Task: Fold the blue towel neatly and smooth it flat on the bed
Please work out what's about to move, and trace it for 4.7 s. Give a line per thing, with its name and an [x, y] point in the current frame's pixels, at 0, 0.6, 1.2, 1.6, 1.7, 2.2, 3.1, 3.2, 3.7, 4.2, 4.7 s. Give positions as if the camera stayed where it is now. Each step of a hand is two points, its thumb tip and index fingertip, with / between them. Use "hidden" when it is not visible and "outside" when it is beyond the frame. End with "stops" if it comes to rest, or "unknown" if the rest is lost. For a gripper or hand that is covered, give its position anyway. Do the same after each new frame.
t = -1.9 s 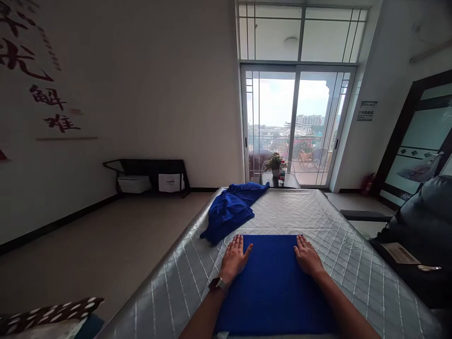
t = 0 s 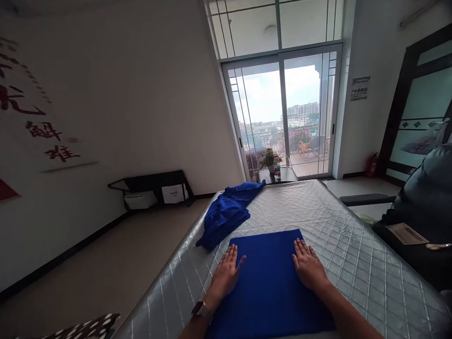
left hand: [242, 260]/[236, 246] [244, 261]/[236, 246] [244, 260]/[238, 246] [244, 260]/[238, 246] [244, 259]/[238, 246] [285, 259]/[279, 243] [244, 244]/[237, 236] stops
right hand: [294, 256]/[295, 243] [293, 255]/[295, 242] [291, 248]/[293, 236] stops

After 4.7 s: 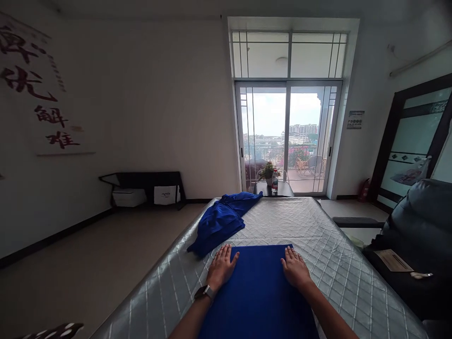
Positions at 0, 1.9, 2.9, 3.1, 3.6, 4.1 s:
left hand: [237, 255]/[230, 246] [243, 258]/[240, 247] [238, 259]/[235, 248] [242, 255]/[234, 245] [271, 274]/[267, 258] [232, 277]/[223, 262]

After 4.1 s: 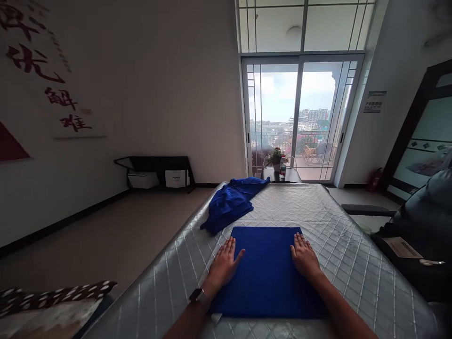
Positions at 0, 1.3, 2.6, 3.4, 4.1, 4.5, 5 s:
left hand: [242, 253]/[234, 239] [304, 272]/[299, 253] [258, 294]/[256, 265] [240, 303]/[236, 274] [239, 305]/[234, 275] [243, 302]/[236, 277] [299, 263]/[293, 245]
right hand: [292, 247]/[295, 236] [297, 269]/[296, 254] [299, 303]/[303, 281] [300, 305]/[301, 283] [298, 284]/[298, 265] [295, 260]/[299, 246] [296, 261]/[298, 247]

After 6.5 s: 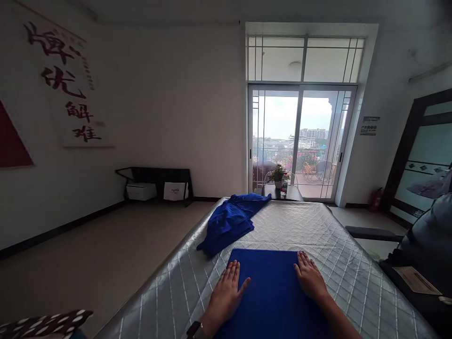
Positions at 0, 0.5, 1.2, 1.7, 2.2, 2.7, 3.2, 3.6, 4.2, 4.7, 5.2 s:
left hand: [247, 281]/[238, 263] [266, 273]/[255, 258] [258, 262]/[250, 250] [248, 261]/[240, 250] [248, 260]/[240, 249] [248, 261]/[238, 250] [247, 263]/[238, 250] [248, 261]/[238, 250] [248, 261]/[239, 250] [266, 257]/[255, 247] [290, 263]/[284, 252]

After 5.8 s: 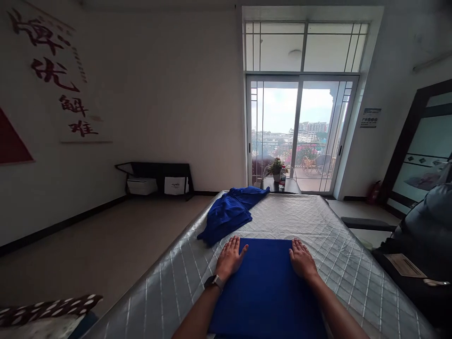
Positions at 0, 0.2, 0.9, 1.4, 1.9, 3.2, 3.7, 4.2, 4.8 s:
left hand: [245, 248]/[239, 238] [246, 248]/[240, 238] [245, 248]/[237, 238] [299, 264]/[297, 253] [244, 269]/[242, 253] [243, 267]/[236, 252] [301, 276]/[299, 260] [244, 281]/[238, 262] [244, 282]/[238, 263]
right hand: [291, 252]/[293, 241] [291, 252]/[294, 241] [292, 267]/[295, 254] [297, 270]/[294, 254] [293, 267]/[296, 254] [294, 280]/[296, 264] [298, 284]/[294, 265] [295, 281]/[297, 264] [295, 293]/[298, 274]

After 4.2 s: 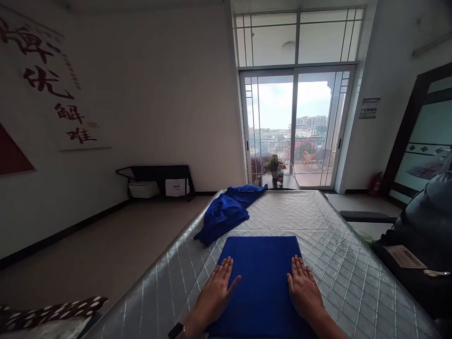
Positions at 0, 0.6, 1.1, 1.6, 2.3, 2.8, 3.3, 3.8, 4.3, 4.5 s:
left hand: [239, 280]/[234, 261] [238, 281]/[233, 262] [283, 302]/[280, 275] [257, 303]/[254, 275] [230, 309]/[224, 282] outside/[291, 302] [225, 335]/[224, 303] [221, 327]/[226, 301] [224, 329]/[227, 300] [263, 313]/[261, 282]
right hand: [291, 277]/[293, 260] [290, 290]/[294, 271] [292, 294]/[295, 274] [293, 294]/[295, 273] [291, 314]/[296, 290] [291, 323]/[297, 298] [293, 325]/[296, 299] [294, 324]/[297, 299] [289, 276]/[293, 260] [290, 278]/[293, 261]

